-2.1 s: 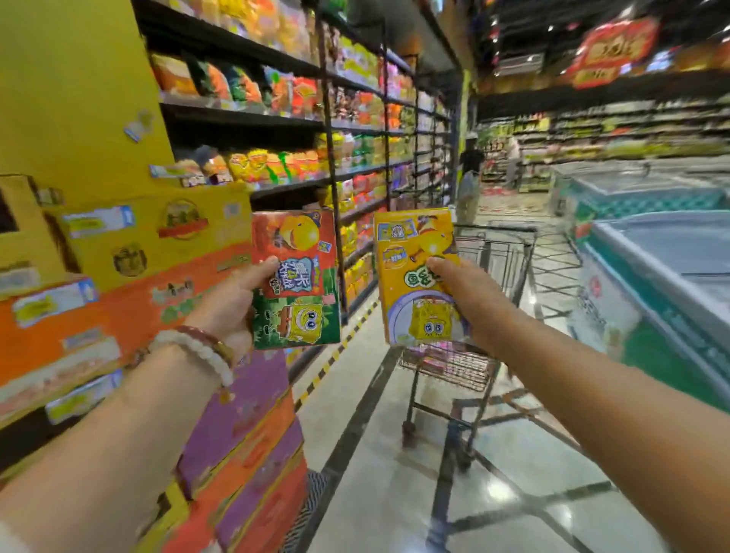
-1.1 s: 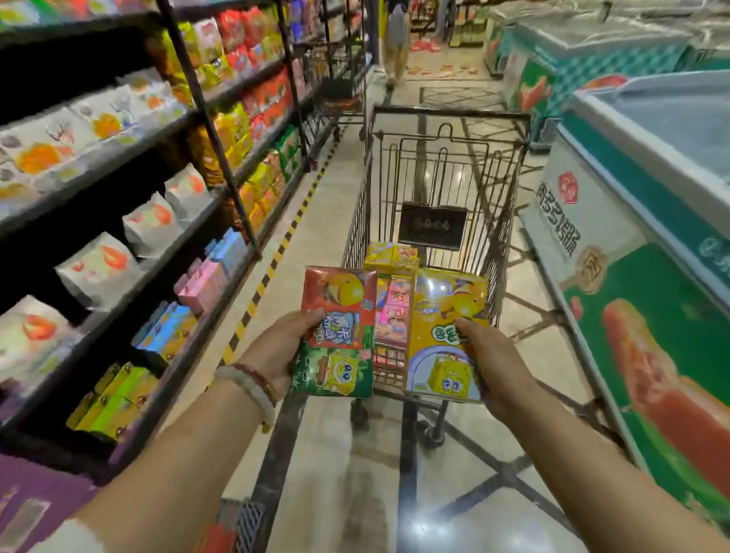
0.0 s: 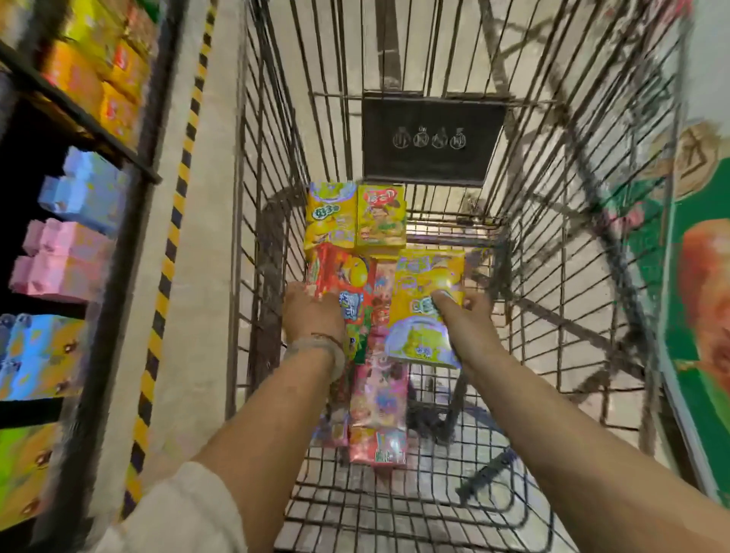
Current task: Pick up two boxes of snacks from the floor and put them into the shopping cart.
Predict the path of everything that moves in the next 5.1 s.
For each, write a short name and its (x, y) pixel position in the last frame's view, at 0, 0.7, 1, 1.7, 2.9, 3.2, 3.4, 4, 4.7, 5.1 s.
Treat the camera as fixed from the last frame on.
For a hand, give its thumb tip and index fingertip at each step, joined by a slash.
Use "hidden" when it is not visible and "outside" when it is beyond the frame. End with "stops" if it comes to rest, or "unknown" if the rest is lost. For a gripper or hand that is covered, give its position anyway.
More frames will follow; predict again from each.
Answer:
red and green SpongeBob snack box: (343, 301) (325, 285) (325, 280) (251, 338) hidden hidden hidden hidden hidden hidden
yellow SpongeBob snack box: (425, 307) (382, 290) (383, 285) (351, 330) hidden hidden hidden hidden hidden hidden
left hand: (329, 283)/(311, 287) (341, 305)/(325, 286) (343, 294)/(324, 272) (205, 5)/outside unknown
right hand: (426, 285)/(444, 292) (395, 286)/(398, 274) (396, 280)/(397, 269) (353, 37)/outside unknown

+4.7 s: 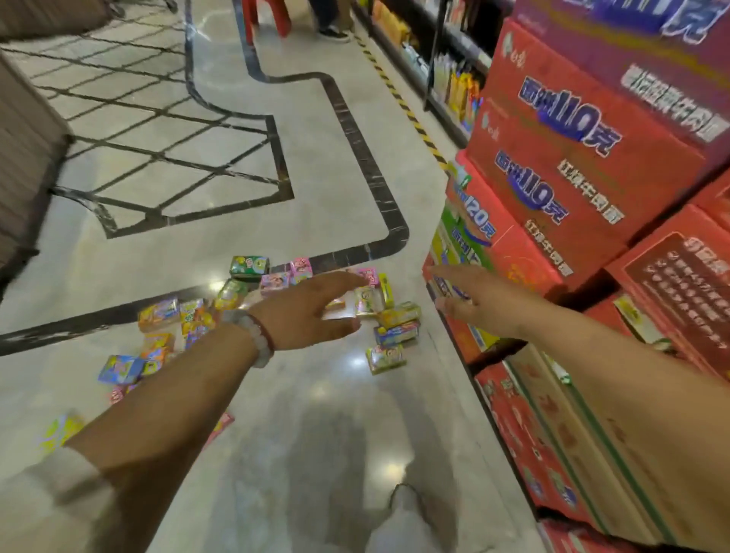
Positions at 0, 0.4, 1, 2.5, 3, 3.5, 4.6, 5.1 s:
yellow-green chocolate mushroom snack box: (386, 358) (386, 358) (387, 358) hidden (330, 257) (306, 64) hidden hidden
blue SpongeBob snack box: (397, 333) (397, 333) (388, 336) (373, 290) (374, 263) (420, 83) hidden hidden
left hand: (363, 319)/(367, 274) (359, 294)/(362, 278) (377, 361)/(374, 341) unknown
right hand: (432, 297)/(423, 261) (409, 292)/(410, 277) (404, 339)/(401, 326) (370, 291)/(371, 283) (379, 259)/(380, 253) (430, 41)/(436, 32) unknown

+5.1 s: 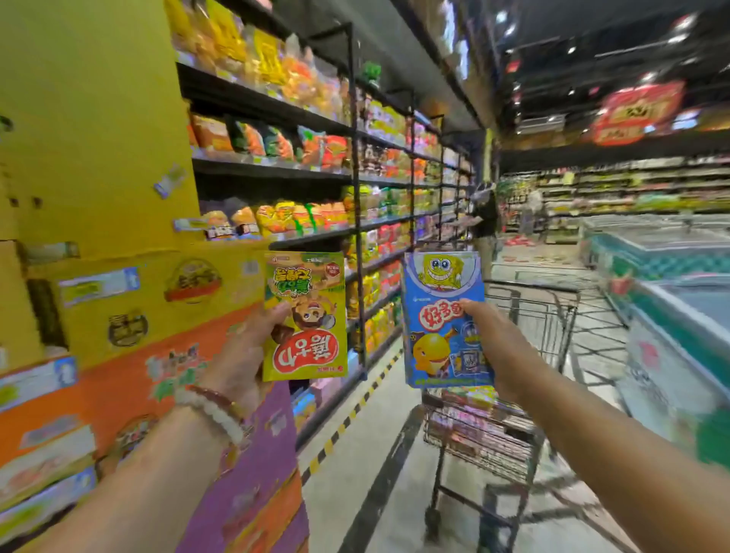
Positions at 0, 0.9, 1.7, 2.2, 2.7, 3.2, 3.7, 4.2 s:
yellow-green chocolate mushroom snack box: (305, 316) (431, 340) (456, 394) (450, 407) (450, 399) (453, 349) hidden hidden
blue SpongeBob snack box: (448, 319) (475, 334) (481, 392) (475, 408) (474, 401) (470, 366) hidden hidden
left hand: (287, 306)/(302, 305) (427, 346)/(430, 352) (456, 392)/(450, 393) (453, 408)/(453, 406) (457, 399)/(456, 397) (459, 312)/(463, 308) (400, 252)/(395, 245) (320, 266)/(305, 243)
right hand: (456, 299)/(447, 307) (493, 347)/(490, 351) (485, 396)/(486, 405) (479, 405)/(484, 420) (484, 406)/(484, 406) (490, 331)/(490, 330) (429, 256)/(423, 252) (336, 255)/(321, 240)

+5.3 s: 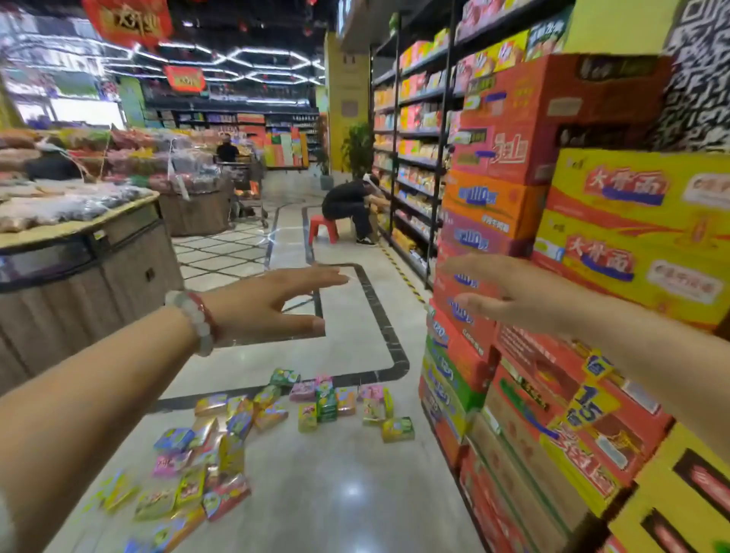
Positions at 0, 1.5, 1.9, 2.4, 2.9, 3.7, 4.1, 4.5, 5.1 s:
yellow mushroom snack box with blue ring: (373, 410) (373, 410) (369, 412) (367, 417) (351, 359) (348, 179) (398, 154) (566, 158) hidden
orange and green SpongeBob snack box: (397, 429) (397, 429) (391, 431) (394, 434) (383, 362) (400, 188) (452, 162) (666, 192) hidden
left hand: (325, 319)/(352, 270) (356, 388)/(356, 384) (370, 409)/(361, 402) (372, 414)/(360, 416) (355, 361)/(355, 359) (351, 185)/(356, 179) (391, 153)/(407, 149) (507, 156)/(587, 154) unknown
right hand: (448, 292)/(427, 258) (390, 396)/(393, 386) (392, 429)/(390, 414) (391, 432)/(394, 425) (381, 359)/(381, 359) (395, 183)/(397, 189) (434, 149)/(450, 161) (617, 151)/(642, 160) unknown

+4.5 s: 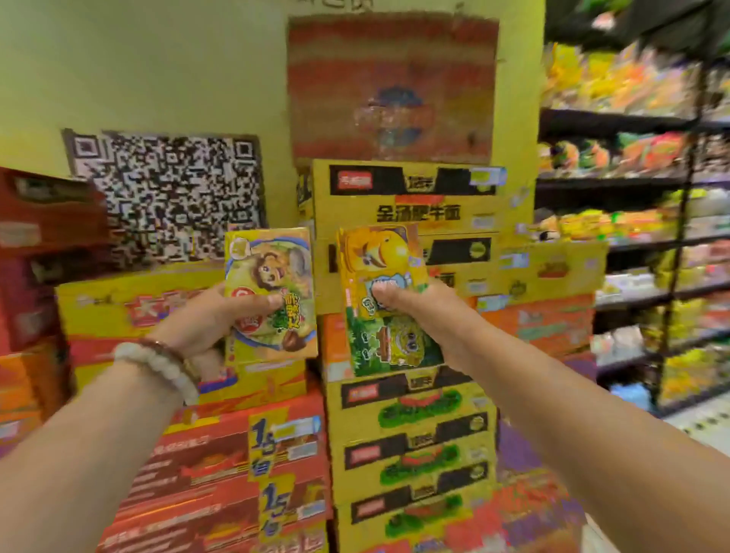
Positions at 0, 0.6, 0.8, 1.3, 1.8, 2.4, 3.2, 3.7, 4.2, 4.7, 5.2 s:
yellow mushroom snack box with blue ring: (270, 295) (605, 270) (706, 288) outside outside outside outside outside outside outside outside
orange and green SpongeBob snack box: (388, 299) outside outside outside outside outside outside outside outside outside outside
left hand: (288, 313)/(291, 287) (625, 271)/(614, 272) (715, 292)/(720, 288) outside outside outside outside outside outside outside outside
right hand: (367, 281)/(377, 284) (725, 271)/outside outside outside outside outside outside outside outside outside outside

